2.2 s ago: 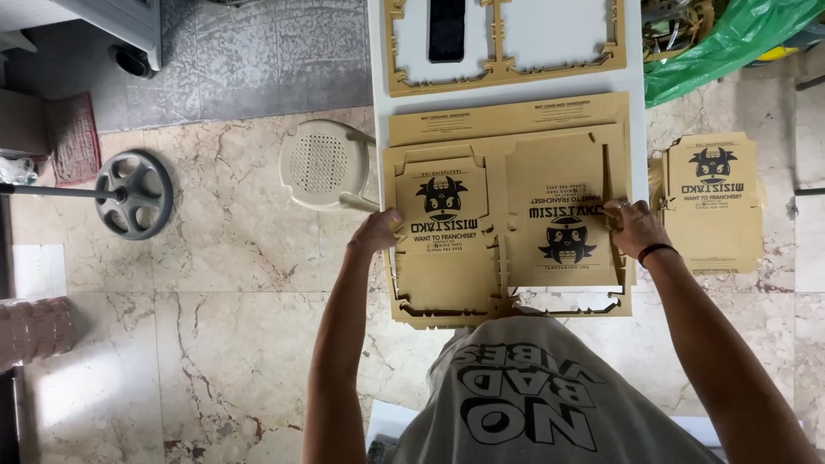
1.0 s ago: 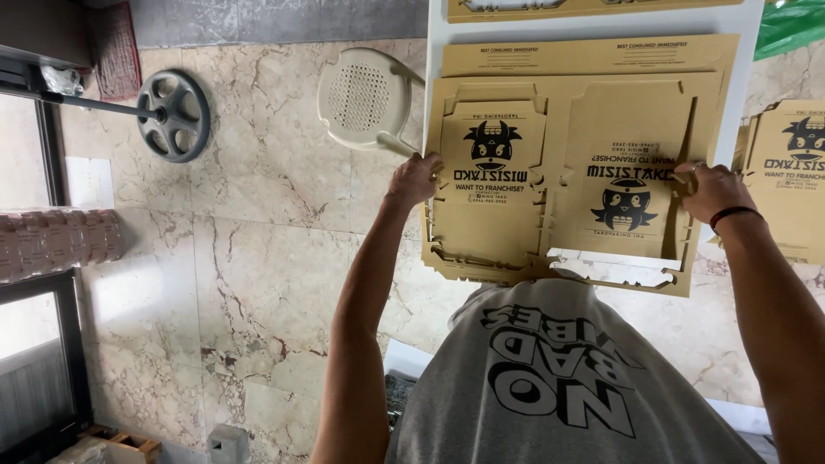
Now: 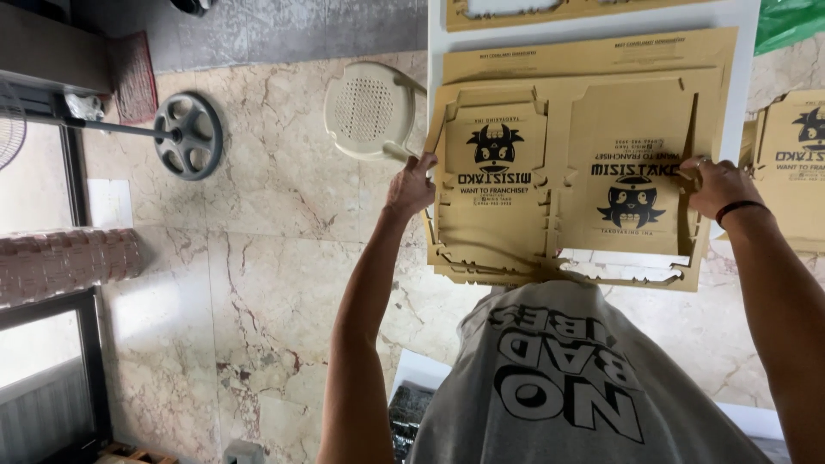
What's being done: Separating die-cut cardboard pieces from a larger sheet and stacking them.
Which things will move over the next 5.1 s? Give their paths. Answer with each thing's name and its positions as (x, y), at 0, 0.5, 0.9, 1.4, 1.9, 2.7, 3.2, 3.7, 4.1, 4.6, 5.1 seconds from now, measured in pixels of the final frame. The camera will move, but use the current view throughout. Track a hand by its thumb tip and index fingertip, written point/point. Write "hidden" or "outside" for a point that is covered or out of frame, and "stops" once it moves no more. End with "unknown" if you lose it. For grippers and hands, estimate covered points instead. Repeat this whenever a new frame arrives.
cardboard offcut frame: (561, 178) (559, 181) (557, 179) (565, 167) (571, 160) (563, 177) (561, 168) (561, 173) stops
left hand: (428, 182)/(435, 158) (446, 186)/(454, 176) (439, 190)/(451, 172) (424, 172)/(442, 147) (438, 181)/(448, 164) (439, 189)/(459, 167) (443, 176)/(453, 143) (453, 183)/(457, 172) (457, 167)/(464, 158) (448, 169)/(455, 163) (455, 184)/(461, 164)
right hand: (706, 200)/(683, 166) (688, 188)/(681, 169) (689, 200)/(680, 170) (740, 162)/(728, 143) (751, 170)/(732, 147) (728, 188)/(696, 162) (722, 177)/(705, 158) (710, 184)/(689, 159) (717, 187)/(690, 161) (719, 182)/(694, 159) (702, 187)/(694, 160)

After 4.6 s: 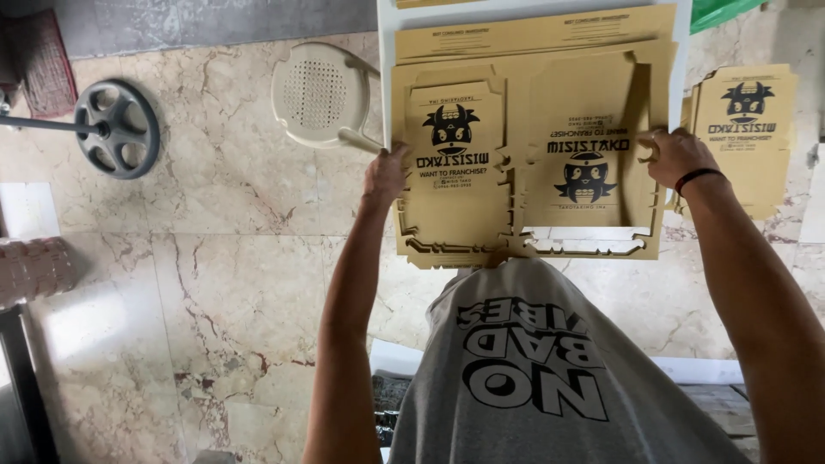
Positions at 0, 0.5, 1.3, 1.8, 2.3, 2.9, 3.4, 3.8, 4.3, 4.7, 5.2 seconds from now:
left hand: (405, 157)/(412, 150) (413, 172)/(418, 151) (403, 167)/(418, 147) (398, 168)/(408, 145) (404, 174)/(408, 139) (403, 166)/(415, 151) (413, 168)/(412, 153) (407, 180)/(414, 149) stops

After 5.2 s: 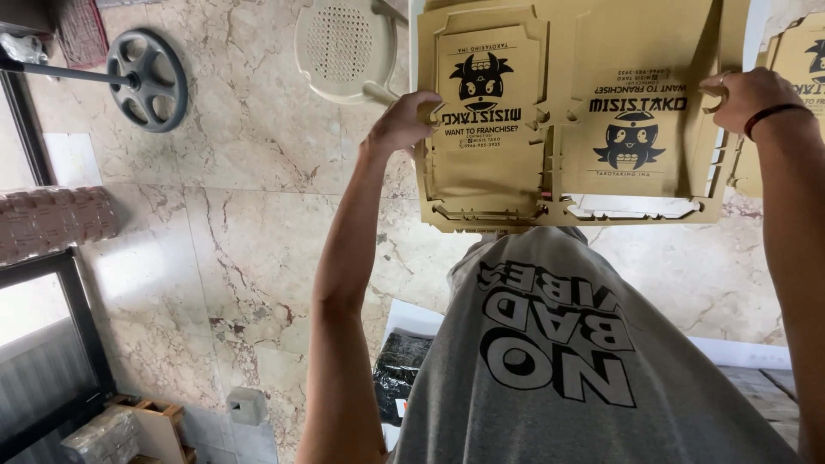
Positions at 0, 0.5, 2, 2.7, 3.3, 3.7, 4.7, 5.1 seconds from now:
right hand: (730, 114)/(703, 81) (714, 120)/(698, 77) (728, 121)/(707, 69) (682, 127)/(705, 81) (491, 228)/(501, 220) (499, 225)/(504, 217) (556, 207)/(563, 195) (674, 190)/(710, 159)

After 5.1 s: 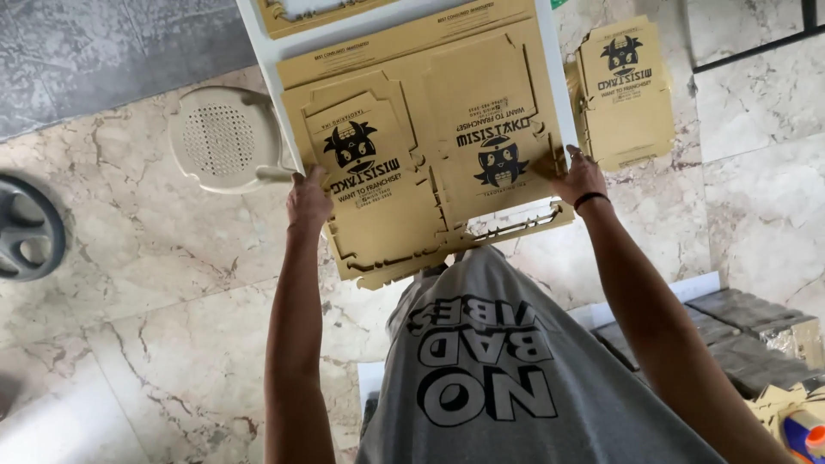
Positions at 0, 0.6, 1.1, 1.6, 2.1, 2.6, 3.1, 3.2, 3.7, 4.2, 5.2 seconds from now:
cardboard offcut frame: (425, 151) (428, 151) (424, 154) (418, 132) (424, 139) (425, 138) (428, 134) (428, 130) (420, 140) (416, 136) (428, 137)
left hand: (327, 191)/(326, 173) (323, 189)/(327, 166) (324, 191)/(323, 166) (271, 183)/(268, 140) (323, 171)/(329, 159) (502, 227)/(506, 197) (524, 213)/(535, 202) (523, 213)/(535, 208) (526, 214)/(511, 209) (537, 218)/(543, 210) (338, 189)/(326, 132)
right hand: (549, 182)/(565, 149) (549, 172)/(570, 130) (547, 137)/(536, 112) (600, 89)/(566, 69) (554, 108)/(528, 88) (551, 113)/(531, 95) (545, 120)/(530, 95) (548, 117)/(530, 90) (557, 113)/(554, 116) (554, 121)/(548, 120) (549, 122)/(525, 78)

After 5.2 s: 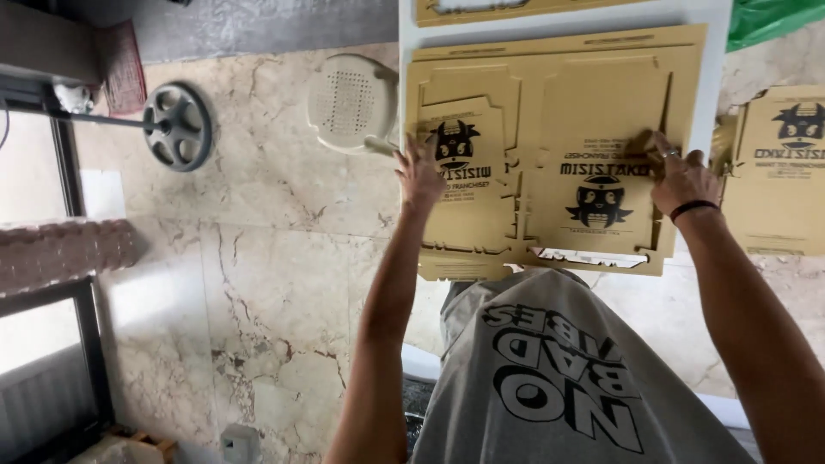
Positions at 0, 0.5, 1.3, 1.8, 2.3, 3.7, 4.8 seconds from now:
left hand: (427, 181)/(434, 127) (411, 161)/(420, 152) (406, 186)/(426, 165) (405, 186)/(412, 162) (417, 196)/(417, 159) (418, 177)/(426, 162) (417, 160)/(428, 144)
right hand: (665, 185)/(656, 131) (673, 175)/(654, 141) (684, 171)/(655, 147) (672, 173)/(653, 149) (667, 173)/(651, 149) (653, 173)/(653, 153) (705, 149)/(691, 124)

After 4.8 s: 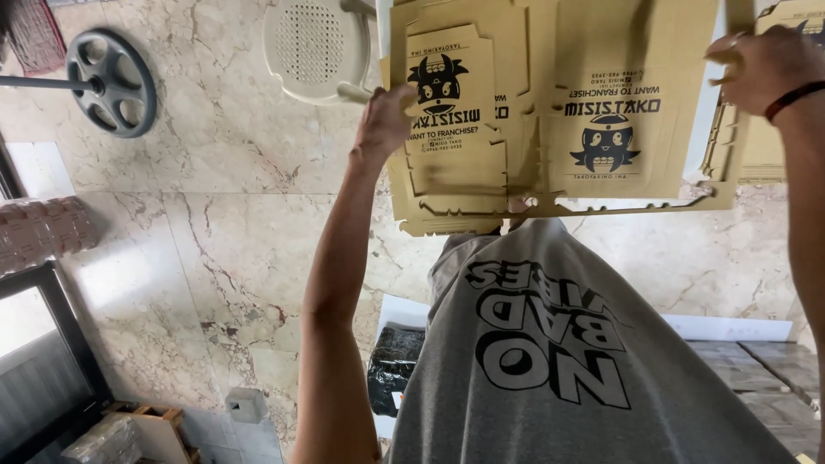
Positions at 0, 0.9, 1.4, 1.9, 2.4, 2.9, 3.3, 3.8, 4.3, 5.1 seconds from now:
cardboard offcut frame: (544, 101) (577, 64) outside outside outside outside stops
printed die-cut cardboard box blank: (446, 135) (446, 135) (446, 135) (446, 135) (446, 135) (446, 135) (441, 138) (465, 152) outside outside
left hand: (410, 116)/(421, 97) (414, 66)/(428, 61) outside outside outside outside (415, 198)/(390, 187) (450, 235)/(444, 214) (766, 250)/(736, 210) (581, 265)/(556, 243)
right hand: (724, 83)/(710, 54) outside/(779, 0) outside outside outside unknown

